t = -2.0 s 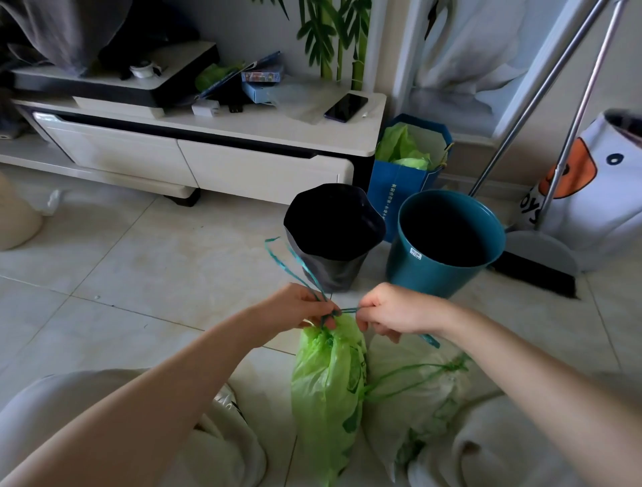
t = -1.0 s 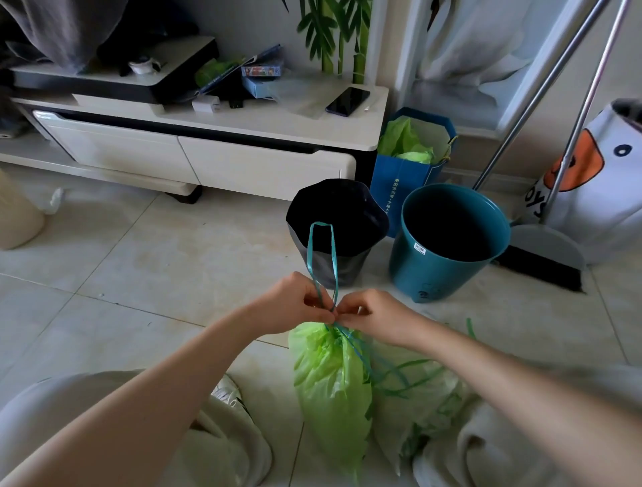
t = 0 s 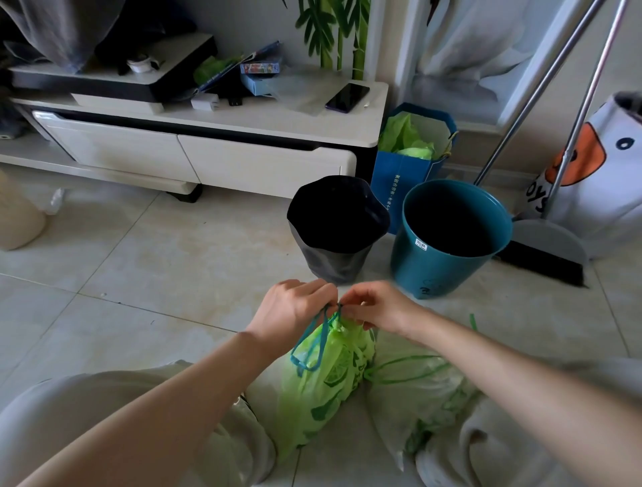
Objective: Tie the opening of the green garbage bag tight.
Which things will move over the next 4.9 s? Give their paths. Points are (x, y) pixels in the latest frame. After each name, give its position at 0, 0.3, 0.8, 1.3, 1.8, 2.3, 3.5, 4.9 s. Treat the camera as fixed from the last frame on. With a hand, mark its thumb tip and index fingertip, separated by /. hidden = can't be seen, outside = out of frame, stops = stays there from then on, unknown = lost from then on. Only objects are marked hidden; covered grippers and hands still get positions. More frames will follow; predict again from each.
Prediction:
green garbage bag: (323, 380) (323, 376) (325, 366) (321, 367) (322, 361) (323, 351) (338, 345) (333, 350)
white garbage bag with green drawstring: (417, 394) (417, 394) (417, 394) (417, 394) (417, 394) (417, 394) (417, 394) (432, 401)
left hand: (328, 301)/(324, 307) (334, 301)/(322, 302) (317, 294)/(317, 294) (263, 312)/(266, 314) (235, 250)/(230, 260) (349, 226)/(360, 244) (378, 226)/(390, 229) (387, 258)/(384, 267)
right hand: (340, 309)/(337, 309) (344, 293)/(346, 307) (394, 232)/(416, 246) (411, 279)/(420, 287) (420, 258)/(419, 265) (366, 225)/(347, 217) (482, 336)/(460, 327) (429, 337)/(446, 344)

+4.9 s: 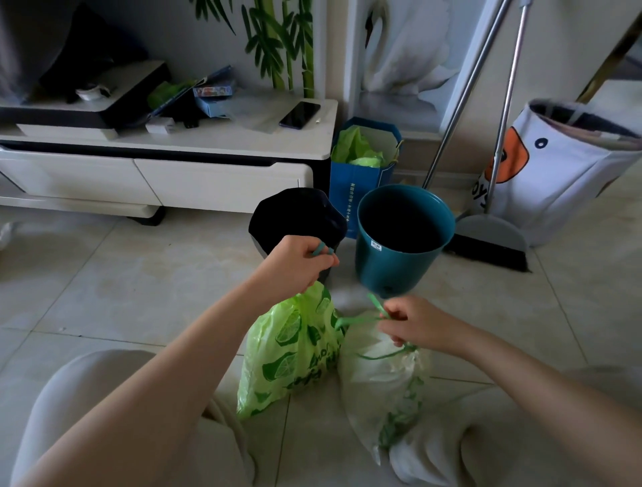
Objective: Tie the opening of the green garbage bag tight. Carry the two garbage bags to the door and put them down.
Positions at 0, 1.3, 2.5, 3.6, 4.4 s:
green garbage bag: (289, 347) (606, 293) hidden hidden hidden
white garbage bag with green drawstring: (382, 384) outside hidden hidden hidden
left hand: (333, 258)/(331, 266) outside unknown
right hand: (379, 327)/(393, 331) outside unknown

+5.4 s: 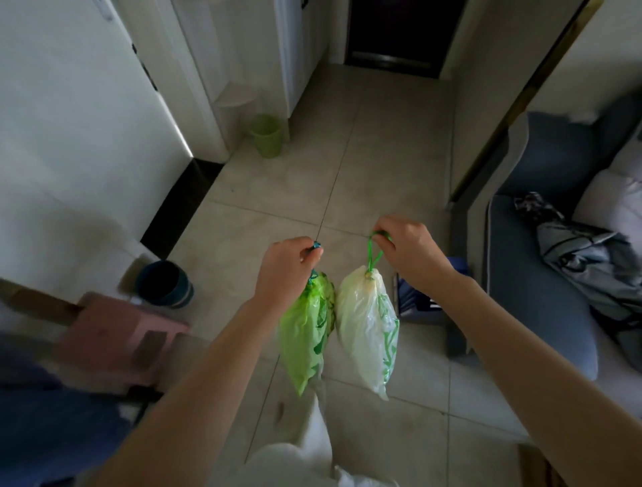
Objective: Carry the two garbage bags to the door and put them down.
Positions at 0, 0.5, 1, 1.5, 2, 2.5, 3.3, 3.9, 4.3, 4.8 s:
green garbage bag: (306, 331) (335, 153) (364, 64) (380, 5) outside outside outside outside outside outside
white garbage bag with green drawstring: (368, 327) (378, 154) (397, 66) (407, 4) outside outside outside outside outside outside
left hand: (317, 248)/(314, 259) (352, 101)/(344, 113) (374, 28)/(369, 36) outside outside outside outside outside outside outside
right hand: (378, 234)/(379, 240) (393, 92)/(393, 97) (407, 20)/(407, 25) outside outside outside outside outside outside outside

